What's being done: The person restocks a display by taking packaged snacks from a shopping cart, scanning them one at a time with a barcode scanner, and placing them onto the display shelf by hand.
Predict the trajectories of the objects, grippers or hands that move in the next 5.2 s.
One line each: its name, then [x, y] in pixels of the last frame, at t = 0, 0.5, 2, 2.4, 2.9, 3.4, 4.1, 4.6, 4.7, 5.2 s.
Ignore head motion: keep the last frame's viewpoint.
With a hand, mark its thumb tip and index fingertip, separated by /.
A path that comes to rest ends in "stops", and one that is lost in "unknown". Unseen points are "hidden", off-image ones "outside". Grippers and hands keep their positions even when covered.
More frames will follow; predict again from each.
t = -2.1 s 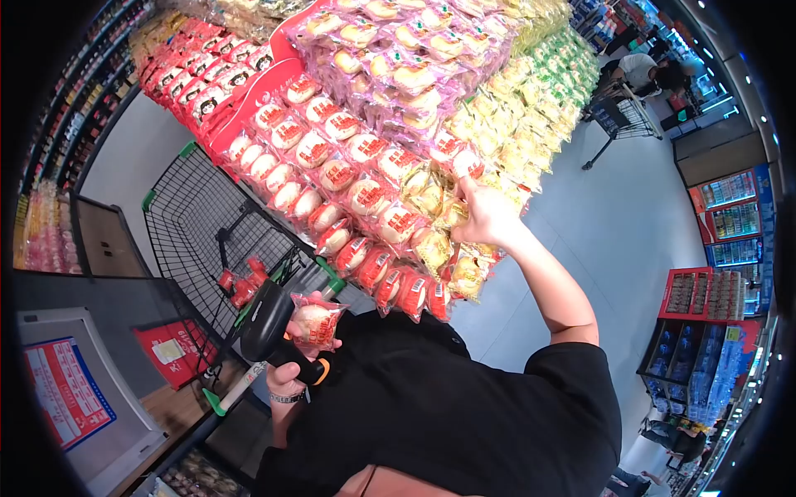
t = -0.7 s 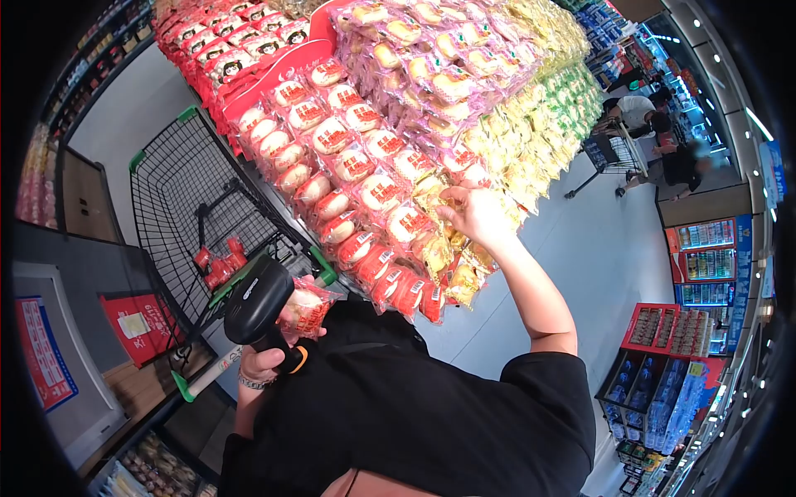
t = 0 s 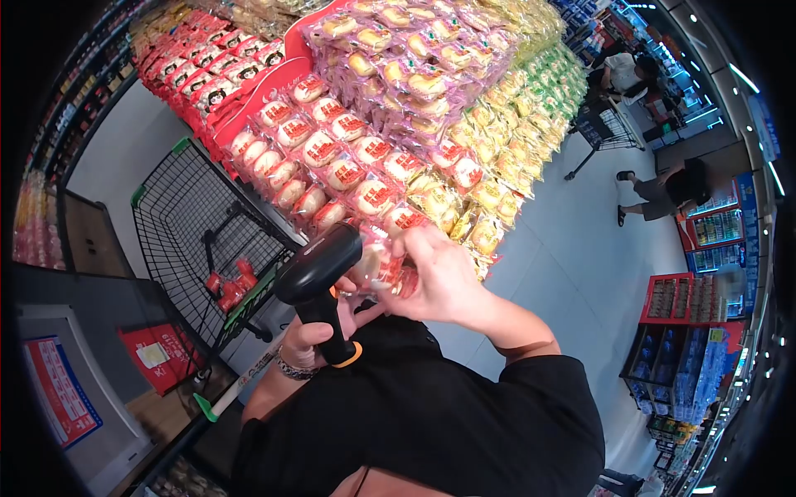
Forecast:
black barcode scanner: [320, 283] [303, 286] [303, 278] [310, 280] [305, 287] [311, 288] [309, 283] [300, 288] [294, 291] [284, 290]
red-wrapped round cake packet: [379, 263] [437, 191] [461, 210] [436, 184] [435, 182] [439, 185] [437, 185] hidden hidden hidden
left hand: [326, 334]/[350, 282] [311, 331]/[335, 282] [310, 323]/[335, 275] [317, 326]/[341, 278] [312, 332]/[335, 283] [317, 332]/[340, 286] [317, 326]/[340, 281] [312, 330]/[332, 287] [306, 331]/[329, 288] [296, 329]/[318, 288]
right hand: [389, 287]/[403, 254] [436, 210]/[455, 183] [460, 226]/[477, 201] [434, 201]/[452, 172] [432, 202]/[451, 169] [440, 204]/[453, 169] [432, 204]/[452, 174] [407, 191]/[385, 153] [409, 192]/[380, 155] [415, 200]/[388, 161]

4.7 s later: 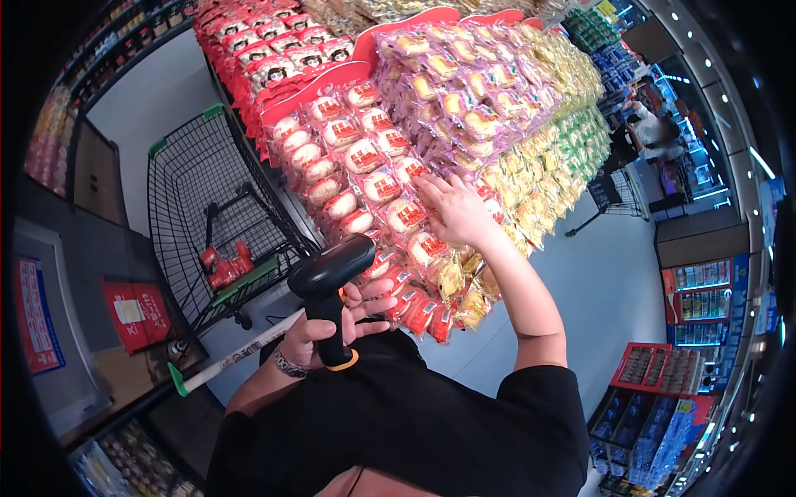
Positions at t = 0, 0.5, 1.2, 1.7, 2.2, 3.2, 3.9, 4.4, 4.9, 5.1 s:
right hand: [439, 220]/[422, 178] [443, 228]/[428, 185] [466, 242]/[464, 211] [474, 253]/[454, 223] [471, 255]/[455, 226] [466, 245]/[457, 228] [484, 254]/[475, 232] [450, 215]/[443, 187] [454, 220]/[468, 197] [451, 230]/[467, 200]

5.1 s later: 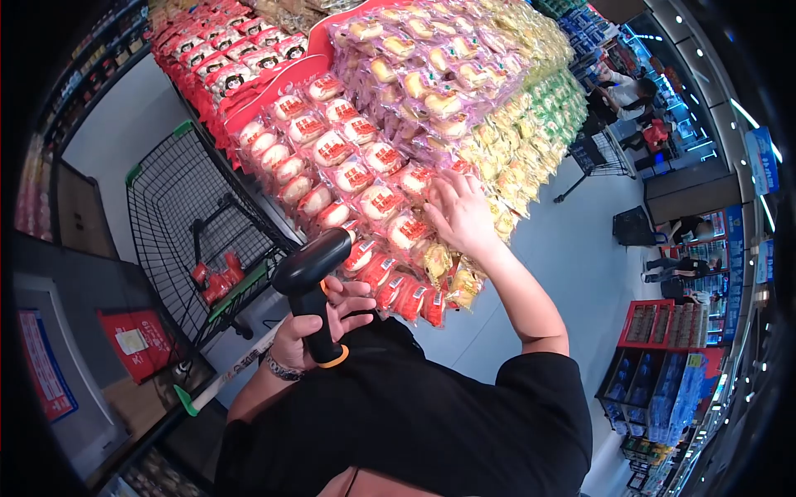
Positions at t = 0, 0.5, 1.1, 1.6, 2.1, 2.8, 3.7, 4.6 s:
black barcode scanner: [308, 283] [316, 280] [315, 283] [314, 285] [301, 290] [297, 285] [303, 282] [264, 334]
left hand: [315, 323]/[338, 283] [322, 321]/[346, 281] [322, 324]/[345, 282] [320, 324]/[342, 283] [309, 327]/[331, 285] [307, 324]/[328, 281] [310, 316]/[330, 278] [273, 360]/[281, 324]
right hand: [429, 210]/[441, 177] [439, 217]/[453, 186] [446, 223]/[457, 192] [451, 174]/[481, 150] [445, 114]/[467, 94] [446, 98]/[468, 89] [454, 185]/[452, 160] [448, 324]/[421, 306]

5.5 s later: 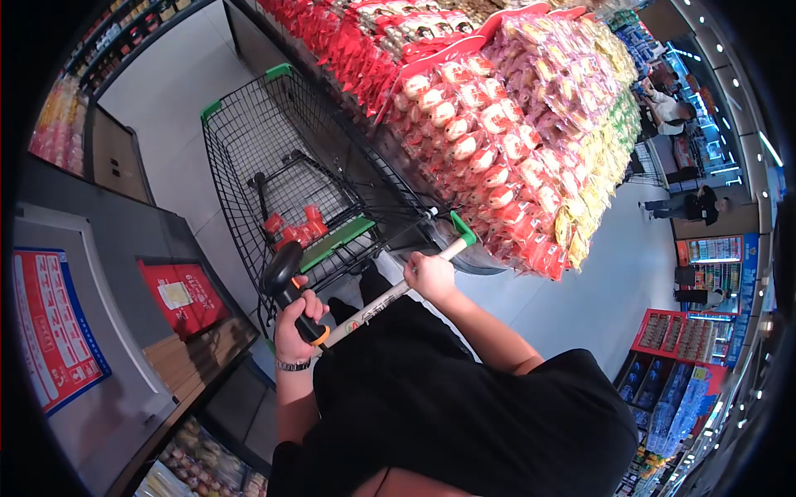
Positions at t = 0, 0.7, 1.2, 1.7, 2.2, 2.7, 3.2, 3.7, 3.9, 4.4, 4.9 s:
black barcode scanner: [289, 286] [282, 256] [285, 252] [286, 247] [285, 248] [281, 272] [302, 284] [286, 303] [281, 291] [283, 260] [261, 255]
red-wrapped round cake packet: hidden [304, 206] [311, 213] [317, 206] [286, 197] [332, 216] [348, 251] [318, 260] [325, 247] [331, 257] [348, 224]
left hand: [298, 300]/[305, 278] [288, 256]/[294, 249] [293, 251]/[301, 251] [294, 249]/[303, 246] [300, 260]/[303, 249] [292, 301]/[302, 256] [315, 310]/[324, 265] [303, 315]/[303, 281] [303, 305]/[304, 274] [296, 276]/[303, 251] [271, 268]/[278, 245]
right hand: [408, 267]/[416, 267] [322, 206]/[323, 206] [309, 214]/[314, 206] [313, 205]/[319, 203] [293, 184]/[276, 195] [346, 221]/[323, 200] [364, 276]/[354, 204] [336, 284]/[313, 225] [345, 239]/[315, 225] [346, 222]/[314, 245] [351, 228]/[341, 210]

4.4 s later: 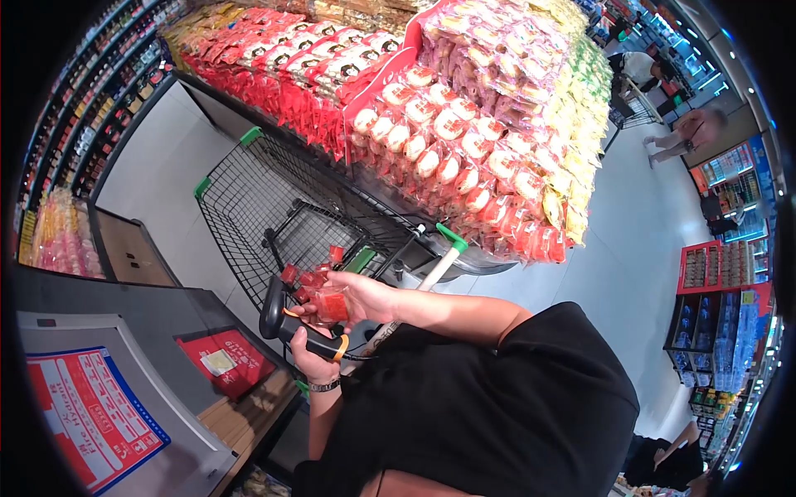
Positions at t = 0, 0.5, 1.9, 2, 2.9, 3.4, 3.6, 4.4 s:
black barcode scanner: [286, 318] [269, 317] [281, 310] [282, 310] [264, 305] [270, 299] stops
red-wrapped round cake packet: [328, 304] [331, 274] [407, 84] [407, 84] hidden hidden hidden hidden
red-wrapped round cake packet: [336, 255] [336, 255] [336, 255] [336, 255] [336, 255] [333, 252] [334, 252] [295, 250]
left hand: [300, 330]/[301, 307] [280, 327]/[282, 306] unknown
right hand: [329, 272]/[310, 298] [331, 279]/[322, 263] [368, 108]/[398, 85] [369, 107]/[399, 83] [317, 259]/[321, 256] [335, 261]/[336, 242] [336, 265]/[336, 245] [295, 258]/[289, 240]

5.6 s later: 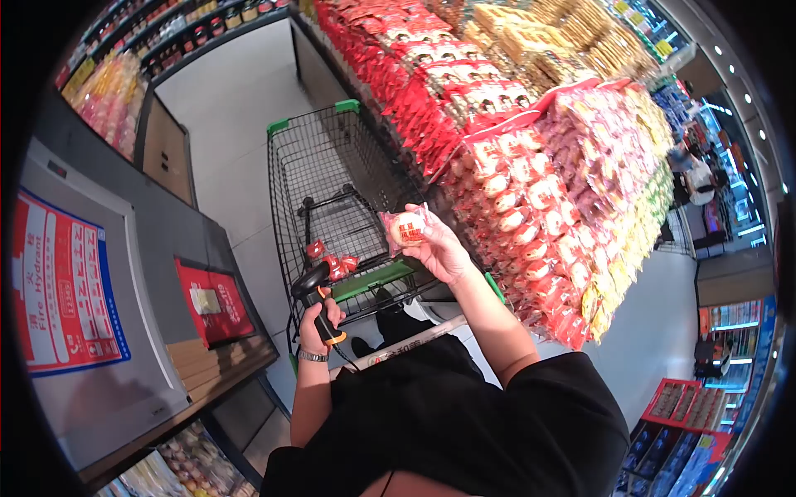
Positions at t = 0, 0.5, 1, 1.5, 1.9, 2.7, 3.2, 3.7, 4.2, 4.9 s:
black barcode scanner: [315, 296] [318, 295] [319, 290] [319, 288] [318, 290] [286, 262] [290, 260] [296, 261] [315, 263] [325, 263]
red-wrapped round cake packet: [405, 229] [537, 176] [530, 183] [522, 183] hidden hidden hidden hidden hidden hidden
red-wrapped round cake packet: [350, 263] [350, 263] [350, 263] [350, 263] [350, 263] [350, 263] [343, 267] [338, 233] [368, 228] [359, 265]
left hand: [317, 304]/[329, 290] [322, 303]/[334, 290] [321, 301]/[335, 289] [323, 300]/[337, 287] [321, 301]/[334, 288] [294, 267]/[301, 258] [298, 264]/[305, 259] [304, 266]/[311, 259] [321, 270]/[329, 255] [331, 271]/[340, 256]
right hand: [424, 226]/[408, 207] [517, 182]/[525, 166] [509, 182]/[524, 175] [496, 190]/[518, 181] [502, 177]/[517, 171] [350, 267]/[351, 260] [339, 275]/[339, 266] [336, 227]/[331, 221] [370, 237]/[368, 214] [372, 269]/[362, 265]

